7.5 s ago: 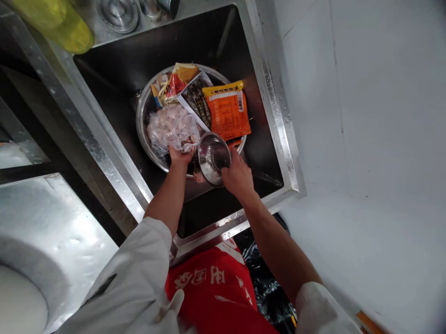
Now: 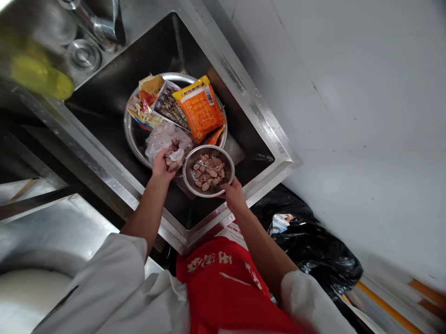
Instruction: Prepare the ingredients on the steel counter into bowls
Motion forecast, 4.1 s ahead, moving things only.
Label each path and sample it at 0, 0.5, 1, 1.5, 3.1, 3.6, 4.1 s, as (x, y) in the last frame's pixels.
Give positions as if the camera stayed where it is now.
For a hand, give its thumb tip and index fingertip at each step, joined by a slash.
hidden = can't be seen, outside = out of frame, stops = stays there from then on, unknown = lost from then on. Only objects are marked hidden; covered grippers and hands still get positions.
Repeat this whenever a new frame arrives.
wide steel bowl: (208, 171) (203, 168) (206, 168) (205, 169) (235, 182) stops
left hand: (168, 147)/(171, 149) (204, 170)/(203, 163) (185, 159)/(187, 158) (183, 165)/(183, 161) (199, 146)/(196, 146) (201, 151)/(198, 150) (177, 154)/(170, 152)
right hand: (221, 186)/(222, 175) (210, 184)/(213, 174) (216, 185)/(218, 175) (214, 186)/(216, 175) (244, 203)/(250, 191) stops

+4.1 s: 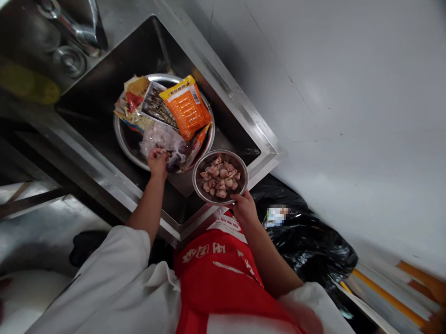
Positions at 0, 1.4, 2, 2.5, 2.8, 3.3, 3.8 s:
wide steel bowl: (220, 177) (183, 232) (197, 302) outside outside outside outside
left hand: (167, 152)/(160, 151) (159, 276)/(159, 271) (204, 312)/(198, 301) outside outside outside outside
right hand: (230, 196)/(233, 183) (208, 240)/(205, 222) (216, 309)/(208, 288) outside/(209, 330) outside outside outside

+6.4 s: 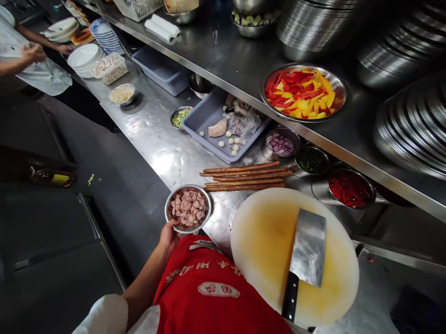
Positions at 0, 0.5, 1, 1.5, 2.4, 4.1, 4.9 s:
wide steel bowl: (188, 209) (172, 196) (141, 160) (148, 130) (170, 130) (187, 162) (186, 165)
small steel bowl: hidden hidden (169, 168) (150, 147) (151, 141) (144, 136) (144, 136)
left hand: (180, 223)/(182, 213) (166, 208)/(168, 198) (130, 169)/(133, 166) (137, 136)/(140, 133) (146, 141)/(150, 135) (142, 139)/(143, 139) (157, 148)/(165, 147)

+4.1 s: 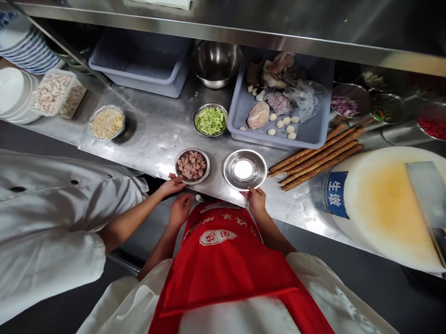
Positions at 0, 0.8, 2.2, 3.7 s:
wide steel bowl: (245, 170) (243, 173) (236, 177) (241, 180)
handful of raw meat pieces: hidden hidden (213, 169) (243, 182)
left hand: (181, 169)/(179, 168) (198, 170)/(203, 165) (222, 172)/(219, 166) (190, 178)/(191, 180)

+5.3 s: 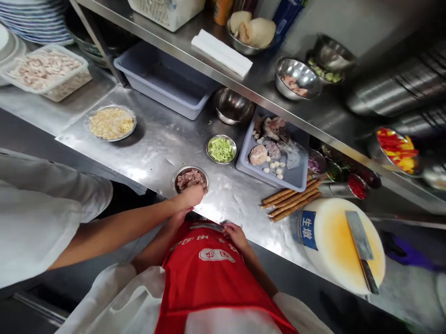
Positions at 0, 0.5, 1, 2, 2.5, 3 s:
small steel bowl: (191, 181) (188, 187) (174, 197) hidden hidden hidden
right hand: (222, 224)/(225, 227) (224, 160)/(222, 164) (214, 160)/(216, 161) unknown

